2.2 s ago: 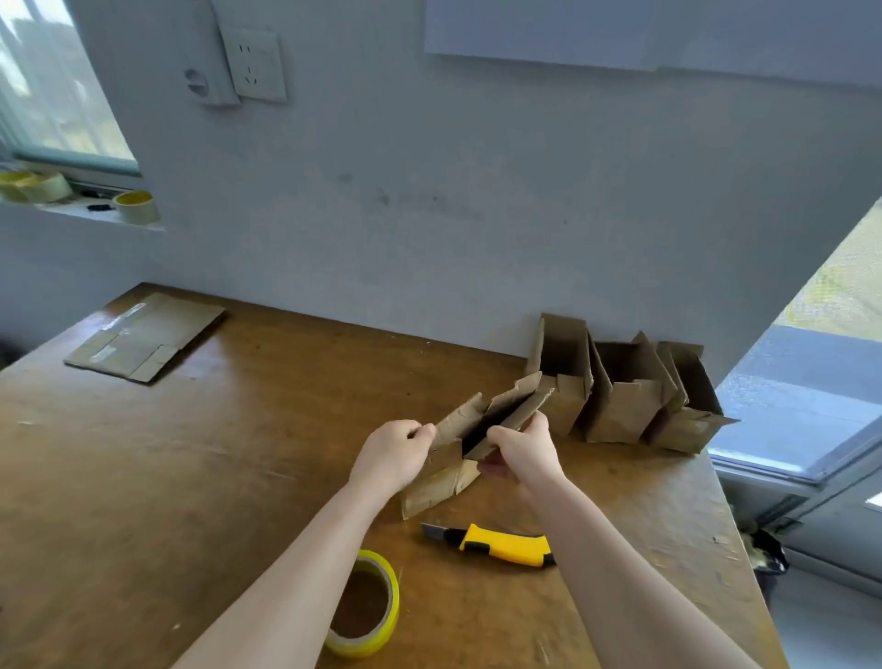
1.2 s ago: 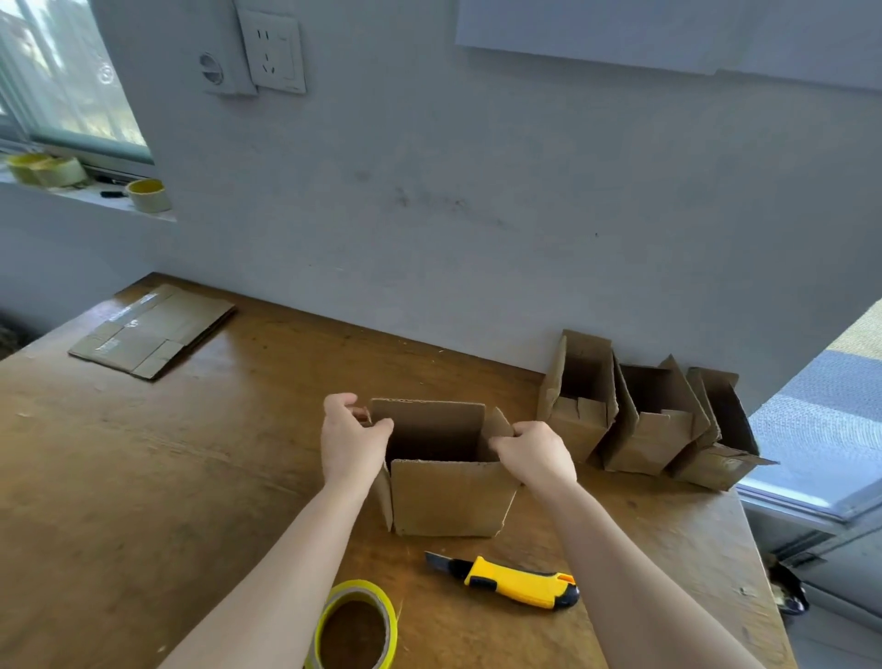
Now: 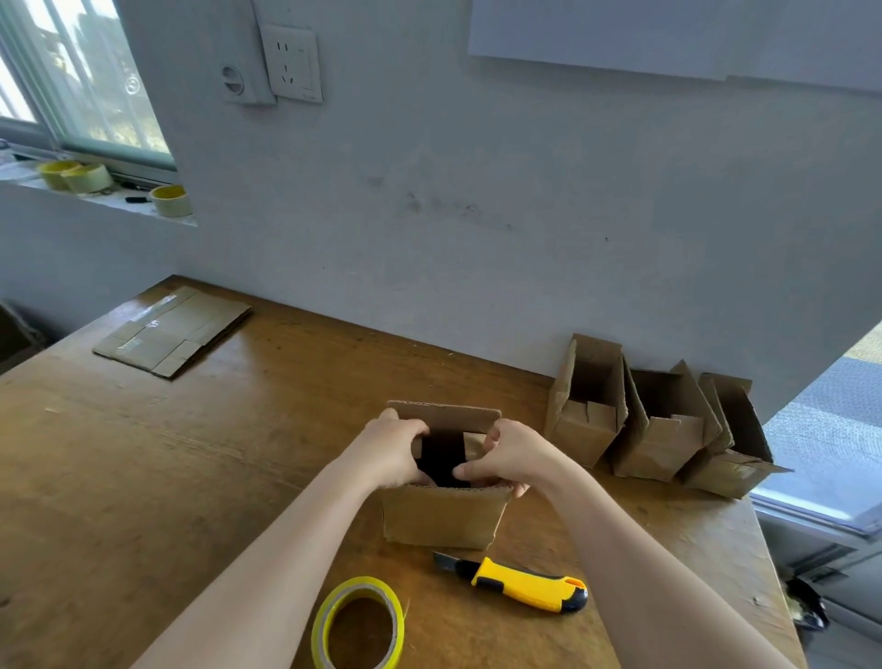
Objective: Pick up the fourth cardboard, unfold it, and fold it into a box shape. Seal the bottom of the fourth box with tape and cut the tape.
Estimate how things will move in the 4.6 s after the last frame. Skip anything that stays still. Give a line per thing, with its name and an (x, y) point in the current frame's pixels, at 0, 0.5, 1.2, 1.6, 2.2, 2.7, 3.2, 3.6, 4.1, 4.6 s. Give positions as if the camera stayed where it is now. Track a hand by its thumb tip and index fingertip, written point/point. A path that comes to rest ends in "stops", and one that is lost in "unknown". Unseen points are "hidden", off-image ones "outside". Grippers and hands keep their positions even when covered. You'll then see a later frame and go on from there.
small brown cardboard box: (442, 477) (444, 481) (442, 476) (439, 486) (430, 488) (430, 486) (441, 501) stops
yellow tape roll: (358, 628) (358, 628) (358, 628) (358, 628) (358, 628) (388, 612) (424, 442) (444, 417) (443, 428) (443, 426)
left hand: (436, 479)/(430, 423) (456, 449)/(433, 457) (421, 455)/(405, 390) (416, 457)/(419, 435) (426, 557)/(397, 553) (431, 606)/(431, 563) (409, 399)/(410, 396) (379, 386)/(417, 397) (396, 429)/(407, 431) (371, 431)/(381, 433)
right hand: (454, 473)/(481, 447) (452, 458)/(476, 447) (471, 463)/(487, 387) (457, 460)/(452, 445) (442, 476)/(447, 445) (443, 477)/(449, 442) (457, 478)/(447, 436) (454, 454)/(465, 431) (461, 438)/(459, 402) (422, 431)/(445, 406)

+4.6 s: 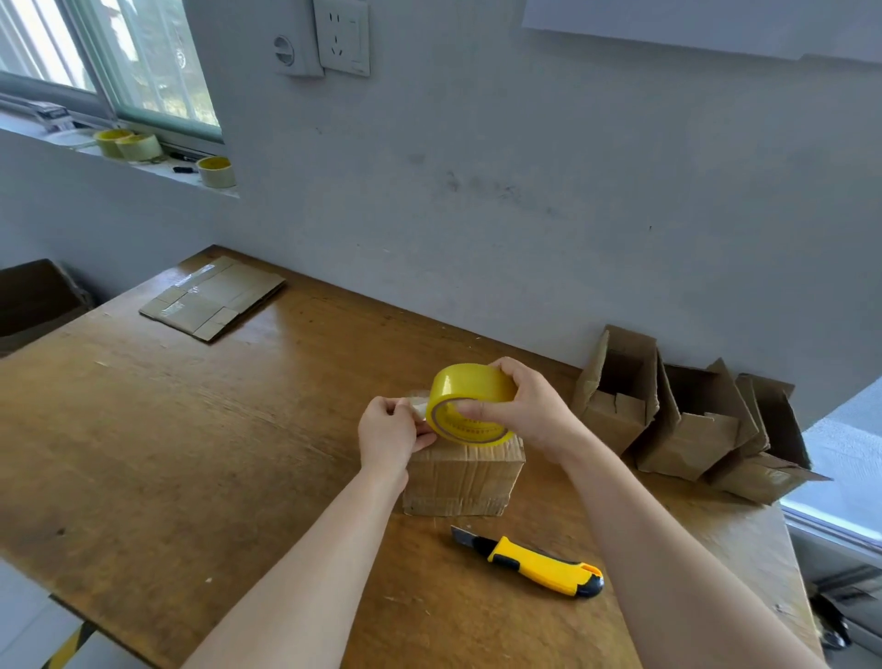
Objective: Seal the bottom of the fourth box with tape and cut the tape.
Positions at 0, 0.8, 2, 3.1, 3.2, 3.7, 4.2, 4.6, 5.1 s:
small brown cardboard box: (462, 469) (462, 469) (461, 465) (460, 468) (460, 466) (467, 464) (472, 465) (477, 462) (482, 461)
yellow tape roll: (471, 404) (468, 409) (464, 407) (465, 411) (465, 410) (476, 411) (523, 423) (569, 437) (582, 464)
left hand: (400, 403)/(410, 406) (384, 429)/(389, 429) (401, 424)/(405, 437) (398, 404)/(404, 399) (402, 398)/(410, 387) (411, 402)/(431, 408) (414, 402)/(430, 408) (419, 401)/(432, 408) (426, 403)/(434, 407)
right hand: (452, 404)/(476, 384) (430, 390)/(450, 373) (429, 393)/(453, 384) (427, 393)/(456, 384) (423, 392)/(456, 385) (443, 375)/(484, 397) (491, 378)/(524, 407) (521, 386)/(563, 412) (527, 409)/(568, 438)

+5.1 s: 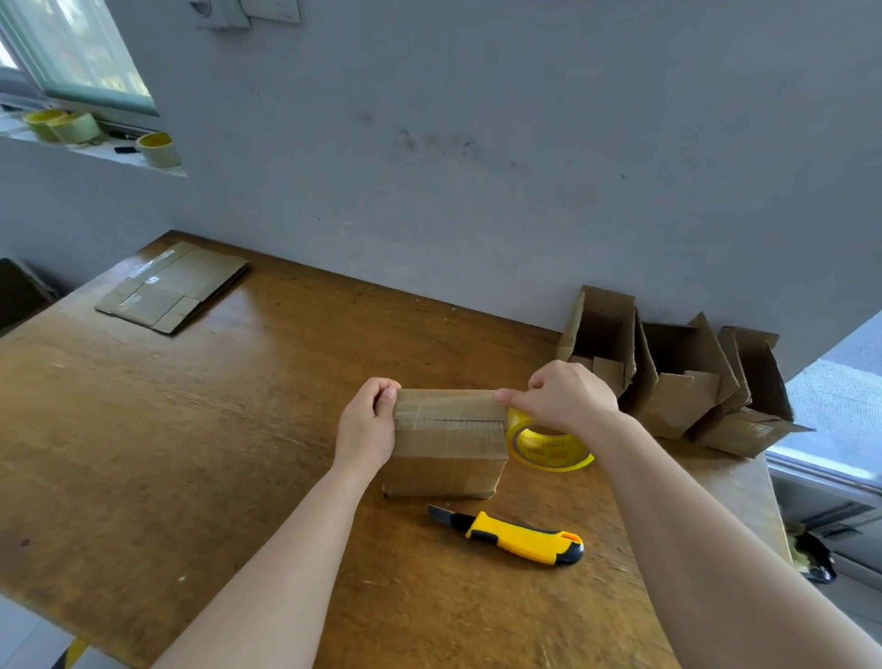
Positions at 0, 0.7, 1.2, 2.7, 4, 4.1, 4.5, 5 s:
small brown cardboard box: (445, 441) (447, 441) (453, 442) (390, 407) (382, 387) stops
yellow tape roll: (550, 437) (548, 449) (546, 455) (441, 490) (423, 481) (427, 478) (414, 471) (380, 473)
yellow and black utility knife: (511, 537) (511, 537) (511, 537) (511, 537) (511, 537) (511, 537) (511, 537) (485, 504)
left hand: (389, 384)/(399, 387) (406, 389)/(402, 388) (415, 396)/(403, 369) (403, 389)/(410, 359) (385, 436)/(394, 458) (399, 437)/(403, 448) (396, 440)/(395, 431) (376, 431)/(381, 429)
right hand: (494, 383)/(538, 410) (494, 399)/(529, 422) (491, 397)/(526, 414) (417, 450)/(426, 463) (396, 457)/(410, 454) (403, 464)/(409, 460) (481, 520)/(470, 489) (487, 513)/(474, 495)

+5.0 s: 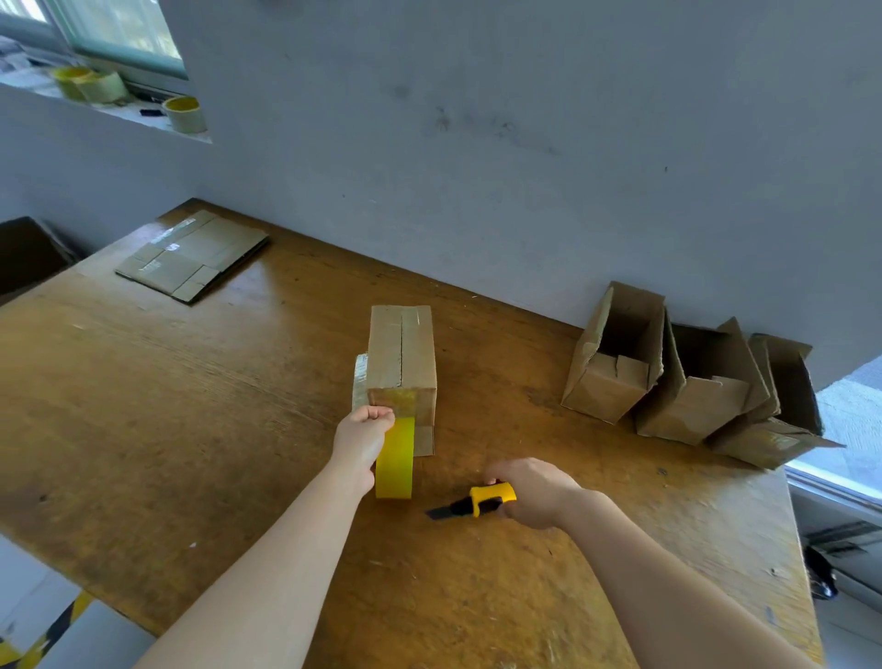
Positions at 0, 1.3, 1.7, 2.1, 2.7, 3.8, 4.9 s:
yellow tape roll: (394, 457) (392, 462) (392, 462) (394, 466) (399, 494) (365, 474) (372, 484)
yellow and black utility knife: (499, 495) (475, 434) (484, 484) stops
left hand: (393, 414)/(398, 413) (389, 415)/(393, 415) (388, 409)/(392, 412) (384, 401)/(390, 402) (408, 425)/(409, 429) (419, 499)/(400, 424) (394, 401)/(378, 337)
right hand: (499, 505)/(487, 485) (447, 418)/(474, 428) (452, 469)/(478, 456) (389, 396)/(399, 342) (392, 397)/(402, 355) (429, 409)/(409, 357) (430, 407)/(452, 363)

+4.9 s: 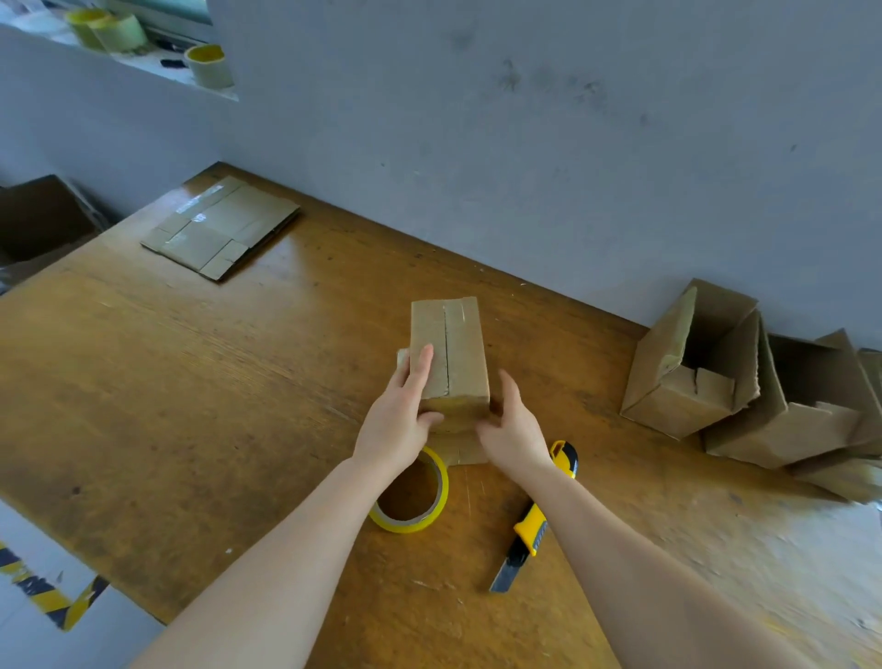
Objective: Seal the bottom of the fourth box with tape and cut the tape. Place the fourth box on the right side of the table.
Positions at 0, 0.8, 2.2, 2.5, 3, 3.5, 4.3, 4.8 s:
small brown cardboard box: (448, 372) (531, 355) (609, 335) stops
left hand: (442, 409)/(426, 338) (453, 381)/(451, 336) (585, 324)/(584, 309) (567, 335)/(565, 309) (404, 391)/(396, 370) (45, 450)/(55, 402) outside (76, 281)/(86, 259)
right hand: (480, 416)/(504, 366) (515, 350)/(532, 333) (673, 335)/(663, 337) (661, 349)/(680, 333) (521, 410)/(531, 369) (206, 434)/(210, 371) (140, 349)/(142, 300) (176, 298)/(189, 270)

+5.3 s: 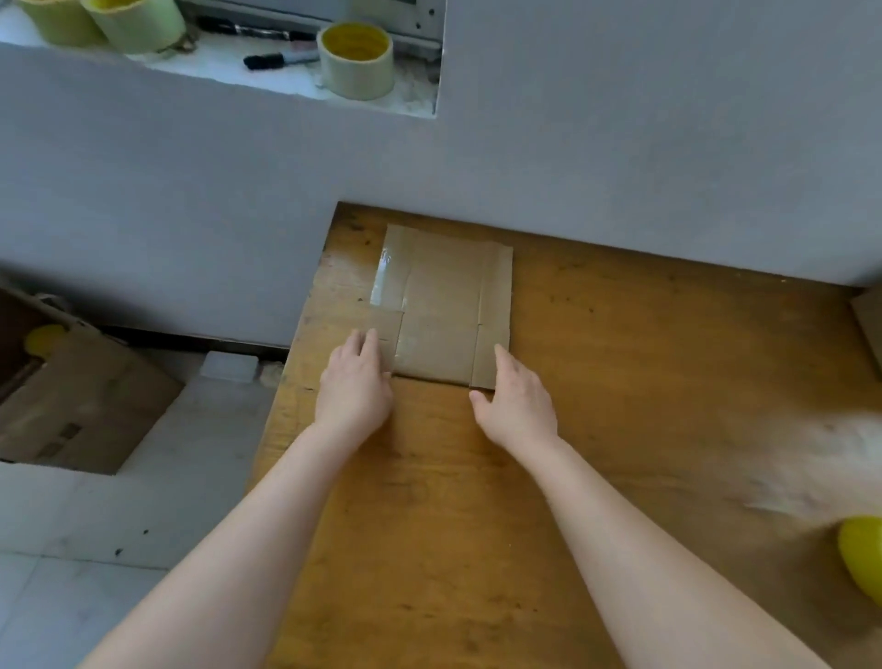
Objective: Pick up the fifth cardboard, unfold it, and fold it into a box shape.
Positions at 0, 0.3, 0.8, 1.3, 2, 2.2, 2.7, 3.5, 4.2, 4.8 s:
brown cardboard box with old tape strips: (441, 306) (447, 340) (565, 412) (860, 554) outside outside outside outside outside outside
left hand: (384, 368)/(369, 322) (393, 356)/(373, 349) (504, 447)/(496, 421) (878, 651)/(841, 599) outside outside outside outside outside outside
right hand: (472, 386)/(499, 339) (504, 377)/(531, 358) (664, 490)/(681, 474) outside outside outside outside outside outside outside

